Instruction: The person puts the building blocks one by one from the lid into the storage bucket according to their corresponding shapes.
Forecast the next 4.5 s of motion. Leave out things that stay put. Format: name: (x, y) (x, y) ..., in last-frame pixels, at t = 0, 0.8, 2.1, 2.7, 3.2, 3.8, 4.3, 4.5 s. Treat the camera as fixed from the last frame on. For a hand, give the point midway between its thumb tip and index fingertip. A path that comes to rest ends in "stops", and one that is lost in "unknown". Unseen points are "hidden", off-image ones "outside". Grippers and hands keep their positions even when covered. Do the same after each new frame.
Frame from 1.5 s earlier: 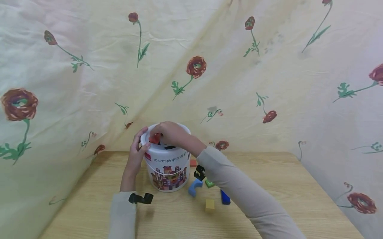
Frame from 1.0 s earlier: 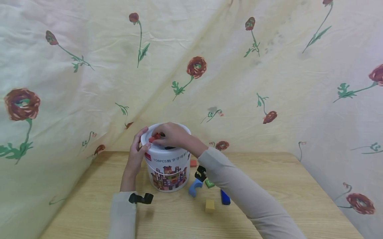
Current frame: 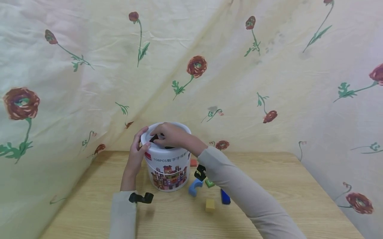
right hand: (158, 139) (184, 134) (207, 180) (205, 183) (208, 186) (209, 186) (212, 184) (212, 184)

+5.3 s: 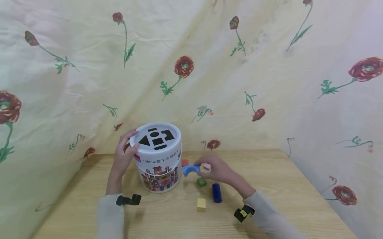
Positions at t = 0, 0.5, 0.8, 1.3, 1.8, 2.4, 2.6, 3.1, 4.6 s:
light blue arch block: (191, 169) (189, 142) (184, 133) (172, 128) (166, 131) (168, 130) (168, 131) (168, 133) hidden
right hand: (202, 170) (202, 145) (196, 132) (185, 129) (176, 132) (176, 132) (175, 132) (173, 135) (184, 136)

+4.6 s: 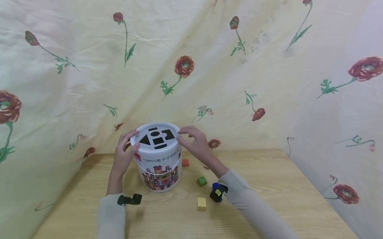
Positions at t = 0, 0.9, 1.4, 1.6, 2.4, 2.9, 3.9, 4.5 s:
green square block: (202, 181) (202, 181) (202, 181) (202, 180) (202, 181) (201, 182) (199, 186) (199, 166)
right hand: (184, 135) (204, 165) (208, 179) (208, 181) (208, 182) (208, 183) (205, 184) (206, 167)

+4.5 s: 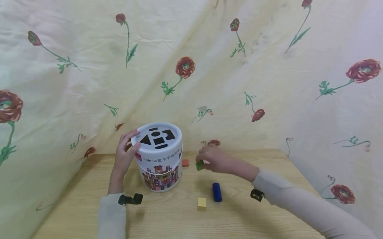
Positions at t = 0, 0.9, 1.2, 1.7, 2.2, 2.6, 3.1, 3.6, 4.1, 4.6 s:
green square block: (200, 165) (167, 120) (157, 118) (153, 123) (154, 125) (153, 127) hidden hidden hidden hidden
right hand: (206, 167) (173, 119) (163, 118) (159, 123) (161, 124) (159, 125) (159, 125) (162, 125) (175, 122) (197, 136)

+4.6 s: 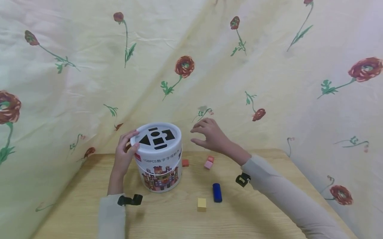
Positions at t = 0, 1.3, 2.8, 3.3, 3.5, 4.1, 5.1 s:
pink block: (208, 165) (208, 165) (206, 168) (208, 169) (207, 164) (190, 136) (161, 142)
right hand: (197, 137) (215, 167) (213, 168) (214, 171) (213, 166) (196, 138) (168, 142)

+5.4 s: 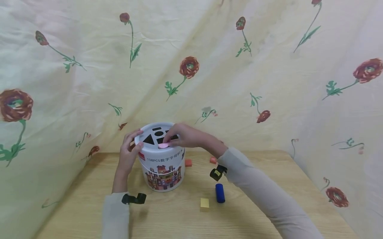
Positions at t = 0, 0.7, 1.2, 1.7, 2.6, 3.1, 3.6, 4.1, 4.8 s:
right hand: (172, 146) (175, 144) (177, 142) (181, 140) (207, 148) (218, 156) (219, 159) (219, 161) (215, 166)

